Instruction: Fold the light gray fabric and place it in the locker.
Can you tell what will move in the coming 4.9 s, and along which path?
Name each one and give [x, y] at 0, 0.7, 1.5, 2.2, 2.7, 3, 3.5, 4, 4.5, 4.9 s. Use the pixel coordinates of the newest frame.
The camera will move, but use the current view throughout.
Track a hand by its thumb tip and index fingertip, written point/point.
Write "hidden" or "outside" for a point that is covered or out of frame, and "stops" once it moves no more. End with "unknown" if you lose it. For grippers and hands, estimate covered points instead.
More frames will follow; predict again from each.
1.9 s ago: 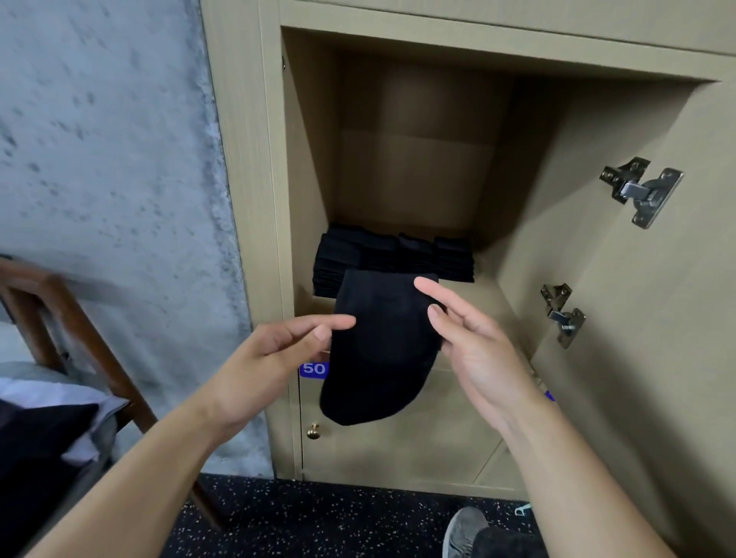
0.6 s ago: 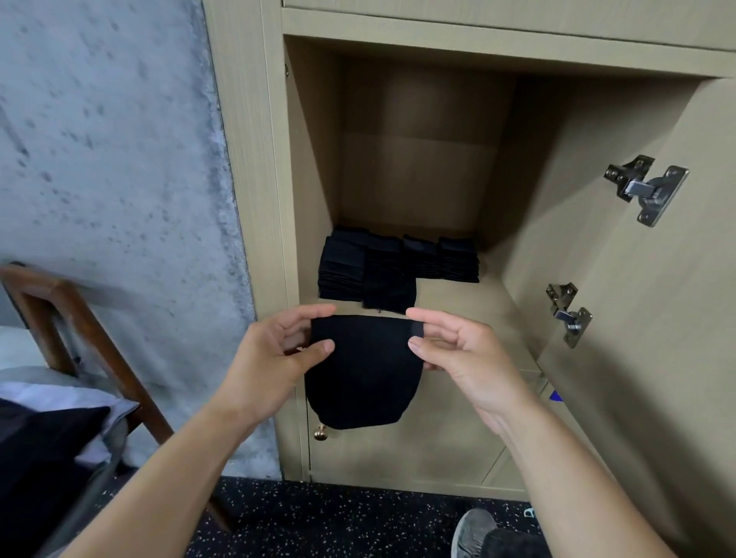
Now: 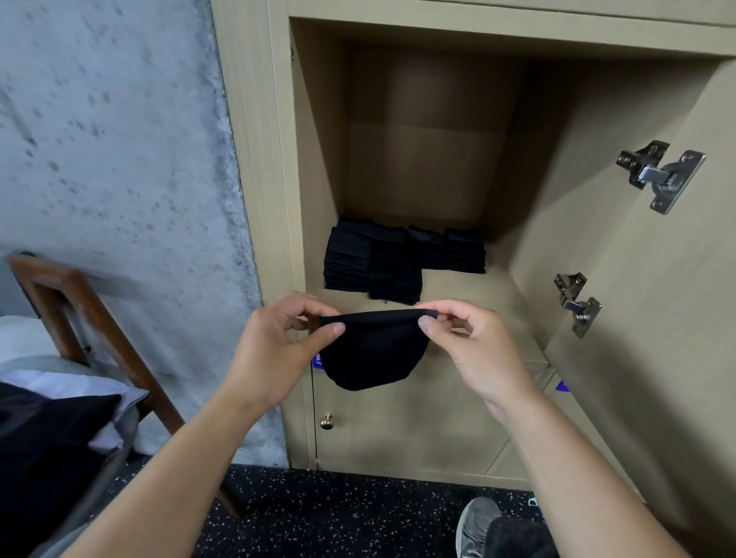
black fabric sleeve: [373, 347] [401, 345] [367, 321] [447, 316] [460, 319] [468, 315] [462, 310] [466, 298] [456, 287] [455, 291]
left hand: [340, 329]/[340, 321] [379, 362]/[391, 317] [350, 337]/[347, 282] [374, 337]/[377, 304] [393, 343]/[396, 315] [395, 344]/[399, 315] [392, 342]/[393, 311] [397, 344]/[399, 315] stops
right hand: [421, 320]/[415, 306] [436, 303]/[428, 304] [396, 343]/[399, 288] [466, 327]/[471, 292] [486, 323]/[497, 298] [490, 325]/[505, 302] [482, 325]/[493, 292] [457, 330]/[460, 311] [437, 314]/[443, 296] [435, 313]/[439, 294]

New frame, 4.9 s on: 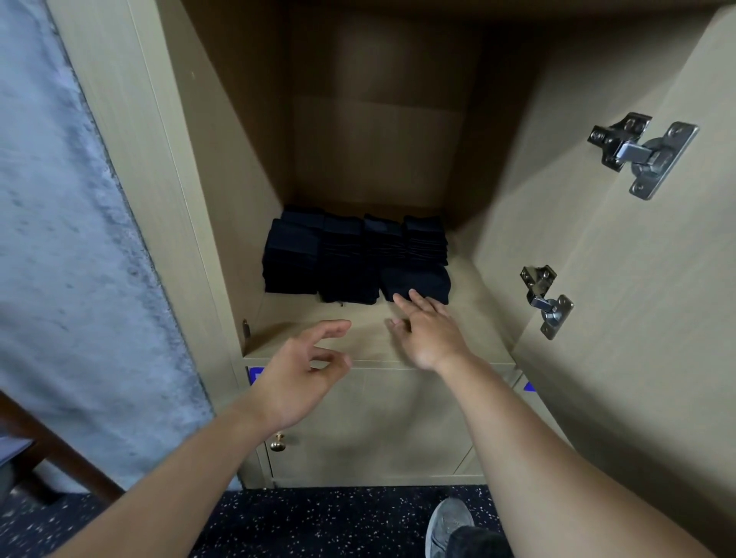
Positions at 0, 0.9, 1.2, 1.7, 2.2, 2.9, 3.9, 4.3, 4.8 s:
black fabric sleeve: outside outside outside outside outside [31, 387] [313, 391] [323, 379] [292, 421]
left hand: [349, 356]/[352, 322] [212, 376]/[210, 331] [111, 433]/[102, 379] outside outside outside [258, 381]/[282, 358] [274, 408]/[299, 385] [249, 381]/[275, 349]
right hand: [393, 316]/[397, 293] [250, 379]/[253, 328] [154, 429]/[164, 363] [15, 480]/[27, 406] [11, 483]/[19, 411] [135, 421]/[133, 373] [351, 356]/[333, 315] [358, 348]/[345, 302] [343, 387]/[321, 360]

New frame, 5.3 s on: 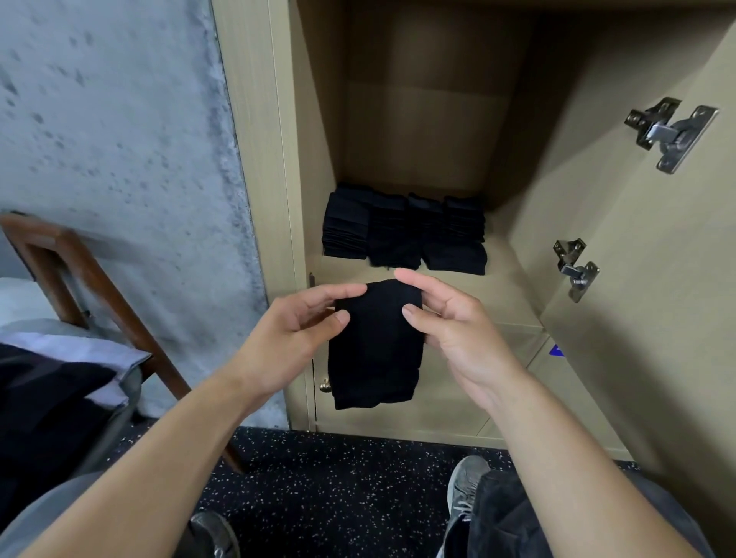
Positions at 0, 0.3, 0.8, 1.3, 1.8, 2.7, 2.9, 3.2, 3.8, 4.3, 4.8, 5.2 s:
black fabric sleeve: [375, 344] [362, 334] [364, 337] [387, 346] [381, 324] [363, 330] [357, 338] [357, 330] [367, 327] [377, 331] [361, 311] [367, 291]
left hand: [346, 317]/[366, 289] [338, 326]/[349, 280] [334, 311]/[349, 297] [351, 318]/[363, 271] [347, 318]/[351, 267] [340, 311]/[353, 282] [335, 306]/[348, 281] [338, 319]/[344, 286] [331, 299]/[337, 294] [355, 316]/[350, 276] [333, 307]/[329, 239] [354, 312]/[356, 253]
right hand: [402, 314]/[394, 274] [392, 325]/[389, 278] [394, 312]/[388, 296] [409, 292]/[406, 290] [414, 290]/[409, 283] [403, 297]/[395, 285] [396, 303]/[391, 273] [393, 314]/[390, 282] [409, 295]/[404, 286] [413, 284]/[404, 281] [393, 295]/[393, 252] [393, 305]/[395, 259]

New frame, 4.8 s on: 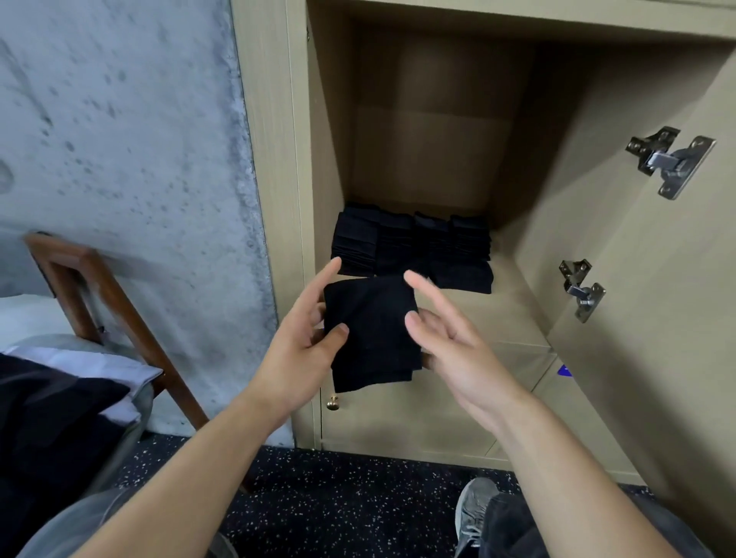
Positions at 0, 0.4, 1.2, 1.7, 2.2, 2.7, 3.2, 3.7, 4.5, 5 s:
black fabric sleeve: [373, 331] [377, 314] [408, 240] [408, 257] stops
black fabric sleeve: [61, 394] [61, 394] [61, 394] [61, 394] [61, 394] [61, 394] [61, 394] [61, 394] [61, 394] [48, 381]
left hand: [344, 326]/[341, 260] [364, 331]/[366, 273] [387, 276]/[394, 241] [396, 275]/[392, 252] [402, 276]/[392, 259] [394, 280]/[388, 256] [359, 295]/[359, 261] [258, 348]/[257, 305] [94, 457]/[83, 421] [103, 415]/[92, 377]
right hand: [403, 315]/[403, 274] [402, 324]/[403, 280] [424, 261]/[431, 231] [427, 267]/[430, 241] [425, 264]/[430, 239] [418, 264]/[418, 249] [395, 284]/[398, 259] [311, 334]/[305, 301] [192, 367]/[181, 335] [220, 348]/[210, 320]

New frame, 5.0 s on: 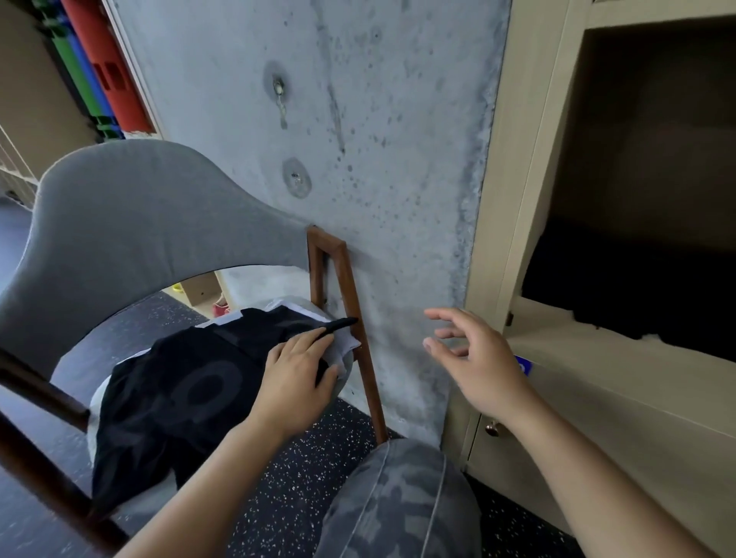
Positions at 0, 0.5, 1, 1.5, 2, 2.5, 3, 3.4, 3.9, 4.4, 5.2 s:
black fabric sleeve: [293, 329] [388, 311] [538, 366] [585, 375] [561, 383] [579, 390] [561, 378] [562, 371] [591, 379] [565, 341] [567, 337]
left hand: [335, 363]/[330, 334] [365, 305]/[392, 292] [523, 297]/[561, 294] [567, 348]/[593, 331] [555, 348]/[576, 319] [561, 375]/[581, 327] [544, 347]/[557, 324] [538, 338]/[554, 328] [562, 349]/[585, 307] [541, 343]/[563, 299] [548, 342]/[567, 305]
right hand: [426, 338]/[422, 313] [487, 338]/[481, 311] [616, 355]/[602, 323] [646, 355]/[639, 316] [619, 367]/[613, 327] [628, 379]/[627, 333] [621, 368]/[618, 340] [617, 363]/[618, 351] [651, 342]/[648, 330] [614, 352]/[637, 301] [601, 367]/[610, 316]

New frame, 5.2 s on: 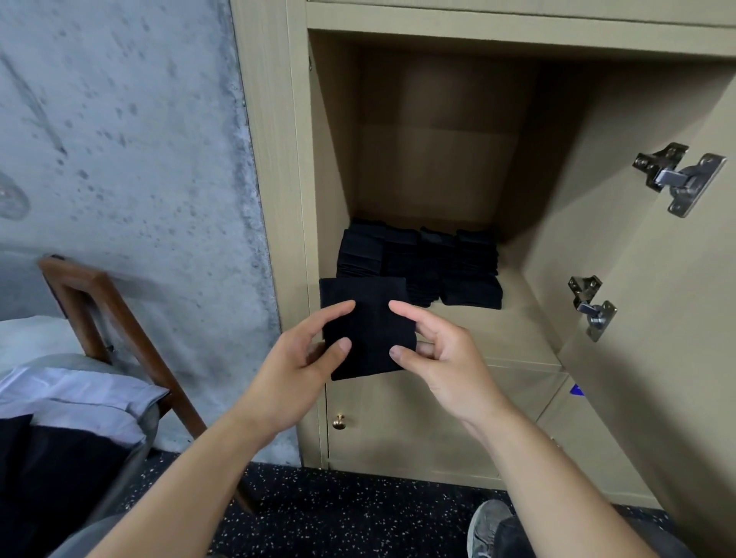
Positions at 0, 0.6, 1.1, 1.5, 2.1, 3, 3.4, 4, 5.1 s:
black fabric sleeve: [368, 327] [423, 296] [469, 279] [472, 281] [469, 286] [474, 287] [474, 287] [474, 287] hidden
left hand: [346, 340]/[356, 300] [399, 322]/[408, 286] [455, 303]/[453, 280] [460, 305]/[455, 286] [458, 309]/[450, 288] [434, 317]/[433, 286] [371, 326]/[374, 288] [233, 386]/[232, 344] outside
right hand: [393, 349]/[391, 302] [446, 310]/[448, 272] [484, 297]/[487, 265] [482, 295]/[489, 271] [489, 294]/[503, 271] [458, 294]/[462, 276] [405, 317]/[407, 290] [258, 377]/[259, 339] [136, 440]/[116, 407]

